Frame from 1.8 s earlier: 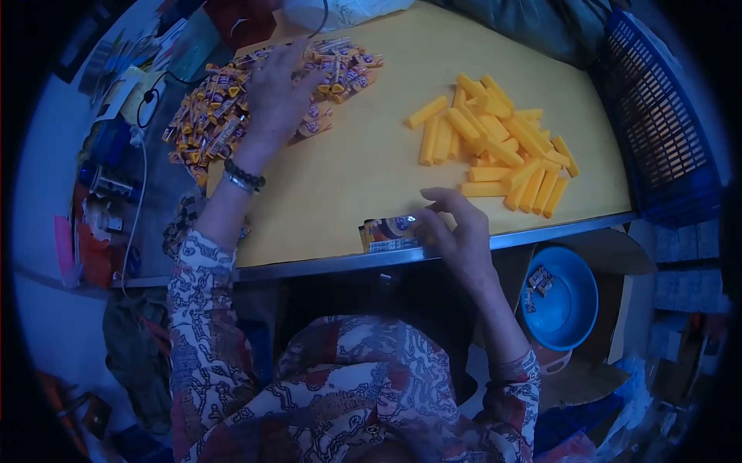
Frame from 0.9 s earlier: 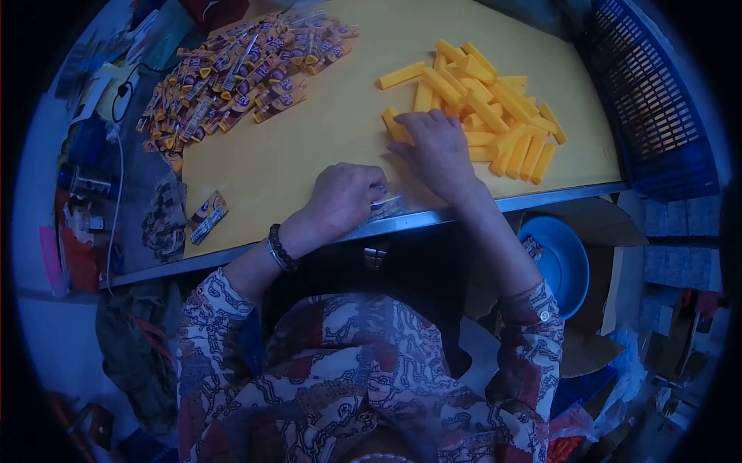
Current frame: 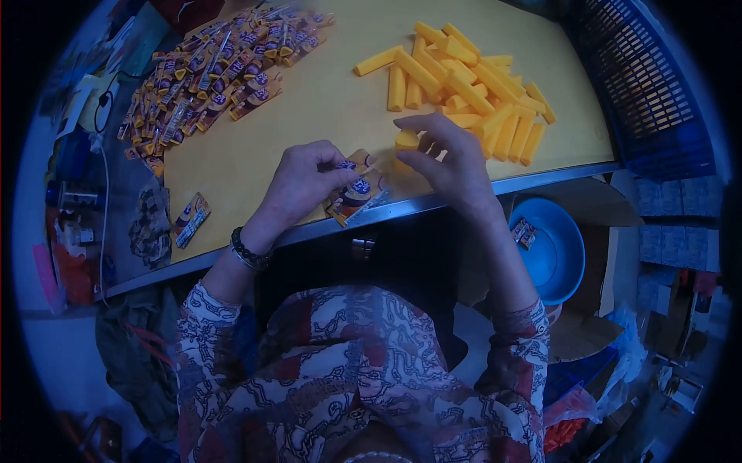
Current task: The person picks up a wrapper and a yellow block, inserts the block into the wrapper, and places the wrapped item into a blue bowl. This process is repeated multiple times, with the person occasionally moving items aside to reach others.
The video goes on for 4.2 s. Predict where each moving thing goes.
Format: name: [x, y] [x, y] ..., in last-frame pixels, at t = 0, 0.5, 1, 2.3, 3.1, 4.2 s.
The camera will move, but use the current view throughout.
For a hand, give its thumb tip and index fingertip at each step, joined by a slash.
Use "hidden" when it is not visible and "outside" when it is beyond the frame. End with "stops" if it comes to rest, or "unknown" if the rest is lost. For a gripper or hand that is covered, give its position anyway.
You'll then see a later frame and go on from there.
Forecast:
yellow block: [407, 145] [432, 143] [413, 174] [376, 169] [276, 59] hidden
orange and purple printed wrapper: [351, 169] [352, 160] [358, 167] [370, 170] [267, 61] hidden
left hand: [353, 177]/[344, 176] [356, 174]/[344, 168] [367, 174]/[360, 166] [381, 177]/[387, 158] [285, 64]/[282, 53] [361, 193]/[350, 178]
right hand: [399, 154]/[401, 127] [457, 160]/[467, 140] [444, 191]/[444, 169] [401, 172]/[402, 158] [377, 144]/[378, 121] [370, 72]/[358, 64]

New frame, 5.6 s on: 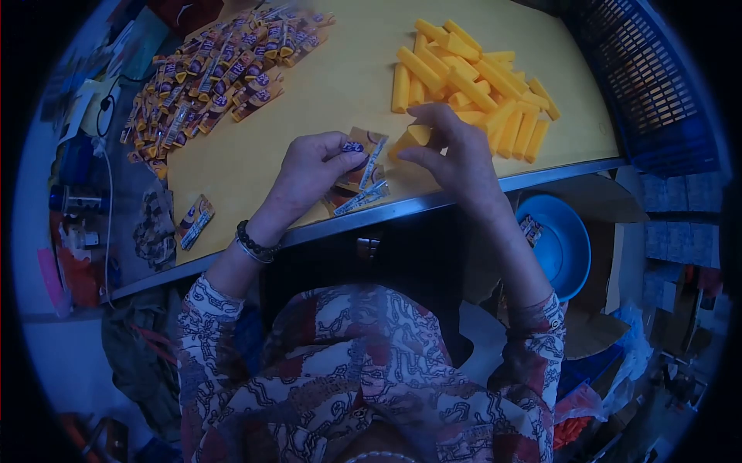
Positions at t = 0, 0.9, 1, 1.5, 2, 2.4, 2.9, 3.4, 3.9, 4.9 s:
yellow block: [410, 141] [420, 154] [419, 153] [391, 159] [388, 162] [370, 151] hidden hidden hidden hidden
yellow block: [420, 69] [420, 69] [420, 69] [420, 69] [420, 69] [420, 69] [420, 69] [418, 65] [417, 80] [407, 134]
orange and purple printed wrapper: [359, 152] [361, 158] [364, 162] [374, 164] [378, 166] [350, 156] hidden hidden hidden hidden
orange and purple printed wrapper: hidden hidden hidden hidden hidden hidden [338, 181] [358, 181] [357, 175] [350, 157]
left hand: [360, 155]/[361, 157] [373, 170]/[368, 162] [378, 174]/[379, 159] [387, 171]/[394, 152] [390, 172]/[396, 154] [373, 162]/[376, 149] [222, 40]/[204, 19] [357, 188]/[347, 168] [355, 172]/[350, 172] [356, 163]/[350, 163]
right hand: [401, 154]/[410, 124] [430, 169]/[442, 139] [433, 164]/[443, 134] [400, 172]/[414, 148] [404, 170]/[410, 154] [387, 157]/[386, 139] [383, 174]/[382, 155] [423, 83]/[432, 71] [431, 98]/[436, 82] [404, 149]/[413, 120]

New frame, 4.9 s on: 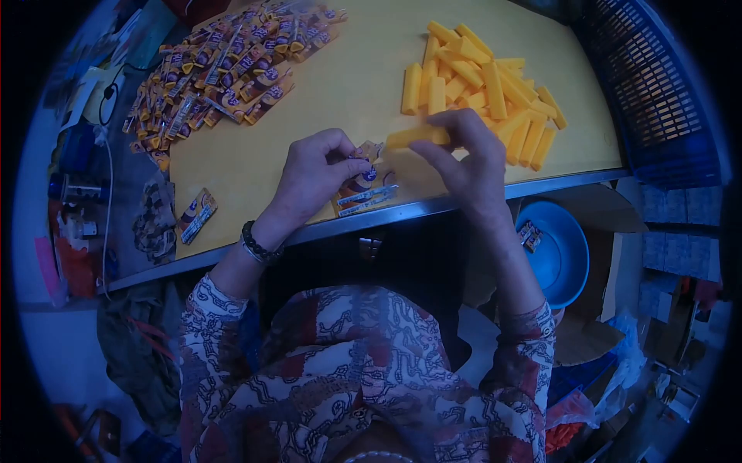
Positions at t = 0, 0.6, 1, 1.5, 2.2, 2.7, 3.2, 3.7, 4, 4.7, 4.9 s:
yellow block: [419, 138] [424, 167] [410, 159] [397, 162] [380, 154] [225, 70] hidden hidden hidden hidden hidden
yellow block: [412, 89] [412, 89] [412, 89] [412, 89] [412, 89] [412, 89] [412, 89] [404, 78] [386, 81] [421, 129] [426, 129]
orange and purple printed wrapper: [361, 157] [372, 163] [380, 167] [388, 165] [365, 159] [210, 76] hidden hidden hidden hidden hidden
orange and purple printed wrapper: hidden hidden hidden hidden hidden [350, 185] [359, 183] [374, 183] [379, 179] [380, 187] [373, 184]
left hand: [366, 164]/[359, 163] [382, 166]/[371, 162] [400, 169]/[405, 153] [394, 170]/[400, 157] [378, 160]/[385, 152] [226, 71]/[222, 63] [349, 169]/[343, 142] [372, 190]/[365, 163] [371, 184]/[371, 166] [362, 177]/[367, 170] [362, 173]/[363, 175]
right hand: [415, 152]/[426, 124] [429, 180]/[453, 167] [416, 167]/[432, 144] [408, 173]/[420, 151] [397, 163]/[398, 148] [386, 159]/[385, 142] [406, 127]/[412, 115] [410, 90]/[411, 75] [394, 93]/[399, 78] [411, 136]/[417, 103] [419, 142]/[426, 107]

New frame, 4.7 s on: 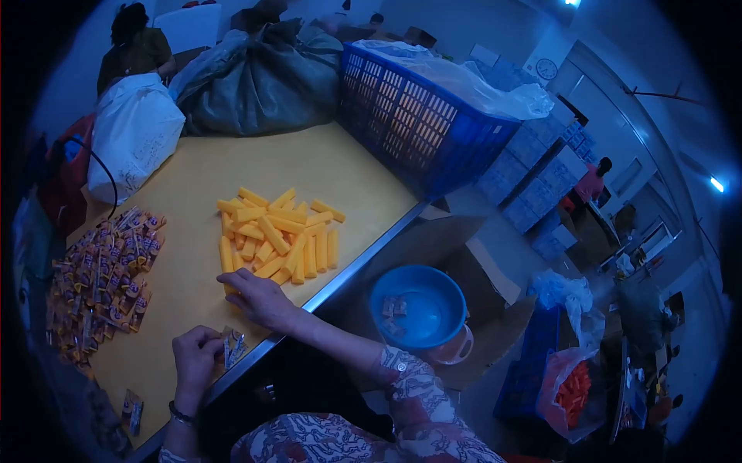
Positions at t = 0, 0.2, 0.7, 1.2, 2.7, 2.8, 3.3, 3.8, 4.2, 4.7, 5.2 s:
yellow block: [234, 294] [234, 294] [232, 302] [236, 299] [235, 327] [235, 324] [226, 329] [229, 327] [206, 332] hidden hidden
orange and purple printed wrapper: [230, 345] [224, 345] [217, 341] [212, 339] [219, 341] [221, 339] [218, 336] [220, 335] [198, 338] hidden hidden
orange and purple printed wrapper: hidden hidden hidden hidden hidden hidden hidden hidden hidden [214, 356] [222, 342]
left hand: [218, 343]/[219, 338] [216, 341]/[218, 342] [219, 341]/[222, 344] [221, 342]/[223, 345] [236, 342]/[231, 322] [230, 341]/[226, 323] [226, 339]/[225, 322] [222, 336]/[225, 322] [201, 338]/[205, 324] [114, 317]/[98, 298] [227, 352]/[214, 336]
right hand: [231, 302]/[222, 278] [235, 304]/[226, 280] [235, 312]/[230, 286] [244, 305]/[248, 284] [235, 333]/[237, 317] [235, 324]/[240, 310] [232, 331]/[232, 312] [235, 330]/[235, 320] [220, 329]/[215, 316] [223, 338]/[219, 326] [239, 289]/[242, 267]

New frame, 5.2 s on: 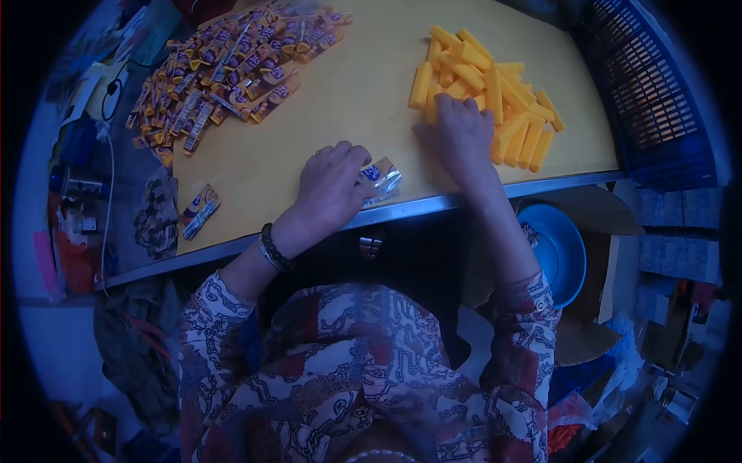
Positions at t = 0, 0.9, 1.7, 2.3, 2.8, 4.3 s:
yellow block: [431, 108] [410, 141] [424, 135] [425, 160] [432, 166] [395, 166]
orange and purple printed wrapper: [374, 176] [378, 177] [357, 161] [360, 160] [370, 161] [386, 171]
left hand: [369, 188]/[364, 163] [370, 185]/[389, 176] [360, 167]/[354, 165] [366, 169]/[357, 162] [377, 172]/[363, 160] [398, 182]/[403, 159]
right hand: [423, 127]/[441, 106] [415, 143]/[424, 118] [429, 137]/[450, 122] [432, 178]/[463, 170] [433, 190]/[466, 178] [409, 176]/[422, 159]

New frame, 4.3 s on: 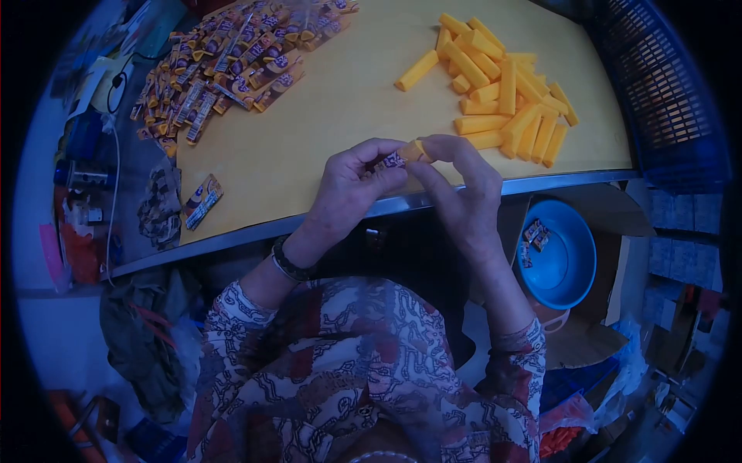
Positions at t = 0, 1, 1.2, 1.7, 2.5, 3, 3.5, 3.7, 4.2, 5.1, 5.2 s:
yellow block: [400, 156] [360, 138] [299, 87] hidden hidden hidden hidden hidden hidden hidden hidden
yellow block: [417, 71] [417, 71] [417, 71] [417, 71] [412, 80] [420, 102] [425, 138] [425, 138] [421, 137] [444, 150] [447, 148]
orange and purple printed wrapper: [390, 161] [355, 139] [294, 88] hidden hidden hidden hidden hidden hidden hidden hidden
orange and purple printed wrapper: hidden [368, 179] [368, 179] [368, 179] [368, 179] [368, 179] [382, 172] [380, 177] [373, 168] [370, 156] [370, 149]
left hand: [403, 173]/[409, 149] [361, 149]/[367, 129] [305, 92]/[305, 76] [253, 69]/[245, 43] [158, 204]/[150, 200] [154, 180]/[138, 178] [374, 178]/[377, 152] [377, 182]/[380, 166] [371, 171]/[371, 154] [377, 154]/[379, 150] [373, 151]/[374, 150]
right hand: [414, 167]/[428, 149] [425, 151]/[430, 132] [429, 159]/[429, 146] [432, 158]/[433, 149] [426, 79]/[409, 65] [416, 113]/[407, 80] [428, 141]/[433, 113] [422, 141]/[435, 113] [405, 156]/[429, 135] [439, 161]/[452, 142] [442, 159]/[455, 140]

